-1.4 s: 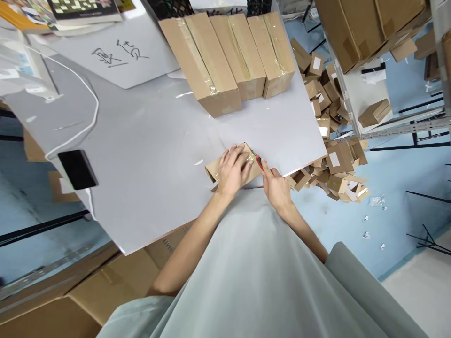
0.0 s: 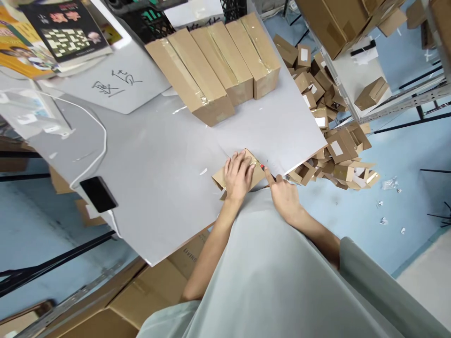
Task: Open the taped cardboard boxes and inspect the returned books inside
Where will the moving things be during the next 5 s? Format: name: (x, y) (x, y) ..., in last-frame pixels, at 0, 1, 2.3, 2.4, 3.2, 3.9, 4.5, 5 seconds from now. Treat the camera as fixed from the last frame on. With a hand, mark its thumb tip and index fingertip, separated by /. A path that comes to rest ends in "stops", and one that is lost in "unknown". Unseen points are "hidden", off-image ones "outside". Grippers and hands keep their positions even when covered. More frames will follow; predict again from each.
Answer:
small cardboard box: (238, 173) (236, 173) (236, 172) (237, 167) (225, 176) (223, 174) (227, 177) (228, 176)
red and black utility knife: (265, 170) (266, 170) (288, 161) (286, 154) (249, 158) (261, 154) (271, 150) (273, 153)
left hand: (252, 165)/(251, 159) (251, 164)/(249, 158) (264, 172)/(252, 141) (256, 176)/(239, 139) (215, 200)/(204, 187) (215, 198)/(210, 200) (219, 200)/(194, 193) (227, 198)/(203, 192)
right hand: (276, 183)/(263, 164) (276, 188)/(266, 169) (287, 169)/(289, 160) (284, 159)/(284, 162) (248, 164)/(252, 163) (261, 160)/(263, 159) (273, 153)/(274, 151) (232, 158)/(231, 148)

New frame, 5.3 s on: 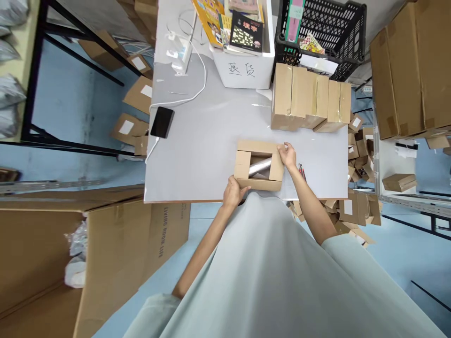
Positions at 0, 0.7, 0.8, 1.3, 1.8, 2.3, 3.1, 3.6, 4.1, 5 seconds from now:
small cardboard box: (259, 166) (259, 167) (258, 167) (258, 166) (257, 169) (260, 170) (257, 173) (255, 176) (261, 175) (327, 174)
white foam wrapping sheet: (260, 166) (260, 165) (259, 165) (258, 165) (266, 167) (264, 163) (198, 168) (208, 168) (212, 168) (212, 168)
small blue, white and yellow book: hidden hidden hidden hidden hidden (263, 160) (195, 171) (205, 170) stops
left hand: (249, 187)/(238, 178) (249, 175)/(251, 166) (241, 173)/(243, 165) (245, 165)/(246, 157) (261, 177)/(259, 166) (249, 170)/(253, 168) (182, 184)/(182, 175) (195, 176)/(187, 167) (239, 184)/(237, 172) (321, 160)/(321, 160)
right hand: (277, 145)/(282, 143) (272, 173)/(282, 158) (281, 172)/(287, 159) (289, 174)/(291, 166) (284, 177)/(285, 168) (285, 176)/(287, 167) (196, 177)/(205, 158) (230, 178)/(234, 164) unknown

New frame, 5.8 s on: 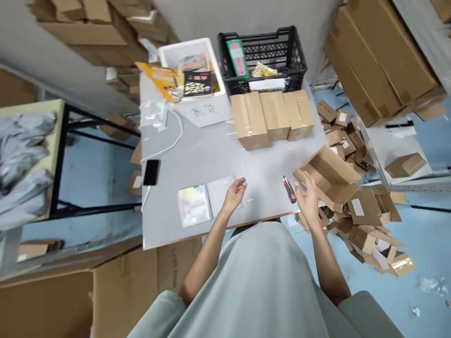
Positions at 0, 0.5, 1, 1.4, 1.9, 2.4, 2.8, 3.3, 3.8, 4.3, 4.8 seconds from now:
white foam wrapping sheet: (208, 200) (217, 199) (220, 199) (250, 199) (256, 199) (261, 189) (263, 194) (261, 196) (247, 191) stops
small blue, white and yellow book: (195, 205) (195, 206) (203, 204) (238, 196) (250, 196) (231, 196) (232, 198) (231, 199) (226, 192) (230, 196) (228, 195)
left hand: (245, 183)/(246, 180) (179, 214)/(179, 211) (194, 211)/(190, 206) (241, 200)/(236, 190) (254, 198)/(246, 185) (223, 202)/(222, 199) (226, 203)/(221, 196) (243, 204)/(238, 193) (223, 207)/(223, 196) (217, 204)/(215, 198) (241, 201)/(241, 195)

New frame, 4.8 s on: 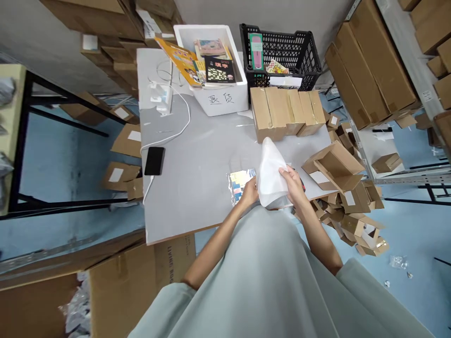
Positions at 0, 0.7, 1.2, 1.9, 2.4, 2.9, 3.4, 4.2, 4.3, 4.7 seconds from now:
white foam wrapping sheet: (272, 176) (270, 178) (302, 176) (337, 177) (338, 167) (334, 169) stops
left hand: (268, 186)/(265, 181) (276, 175)/(270, 171) (316, 176)/(306, 175) (351, 160)/(341, 165) (343, 157)/(335, 163) (311, 164)/(306, 170) (236, 188)/(235, 190) (235, 199)/(236, 201) stops
right hand: (279, 168)/(277, 171) (280, 186)/(277, 185) (313, 178)/(309, 175) (349, 173)/(352, 165) (345, 167)/(347, 158) (326, 170)/(319, 167) (264, 190)/(262, 187) (262, 191)/(261, 191) (262, 190)/(261, 192) (266, 190)/(264, 191)

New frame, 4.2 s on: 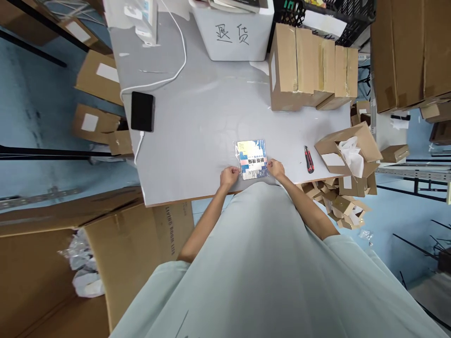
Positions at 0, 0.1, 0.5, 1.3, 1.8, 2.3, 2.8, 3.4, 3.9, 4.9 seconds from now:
left hand: (239, 170)/(239, 172) (239, 170)/(239, 172) (236, 170)/(238, 171) (241, 170)/(242, 166) (237, 171)/(241, 167) (238, 172)/(239, 163) (239, 172)/(237, 161) (235, 167)/(242, 159) (238, 167)/(242, 159) (251, 165)/(244, 155)
right hand: (268, 166)/(266, 166) (268, 165)/(267, 166) (273, 166)/(270, 166) (269, 165)/(267, 165) (270, 165)/(267, 165) (255, 168)/(251, 166) (241, 170)/(239, 169) (241, 169)/(236, 169) (247, 170)/(242, 170) (272, 165)/(271, 163)

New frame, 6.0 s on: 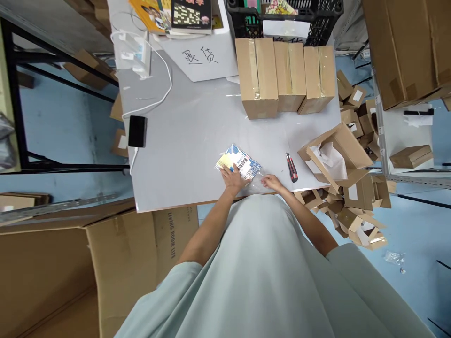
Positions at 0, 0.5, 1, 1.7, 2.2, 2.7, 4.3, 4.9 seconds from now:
small blue, white and yellow book: (238, 165) (237, 165) (236, 170) (228, 176) (253, 169) hidden (258, 168) (246, 168)
clear plastic bag: (245, 172) (242, 168) (240, 172) (231, 176) (190, 163) (250, 166) (327, 162) (327, 162)
left hand: (250, 180)/(232, 164) (241, 172)/(242, 167) (222, 162)/(222, 163) (211, 171)/(210, 175) (156, 167)/(155, 171) (247, 156)/(246, 160) (244, 170)/(245, 158) (243, 171)/(238, 171)
right hand: (262, 179)/(260, 182) (256, 175)/(253, 173) (246, 171)/(250, 173) (236, 172)/(240, 174) (261, 164)/(264, 165) unknown

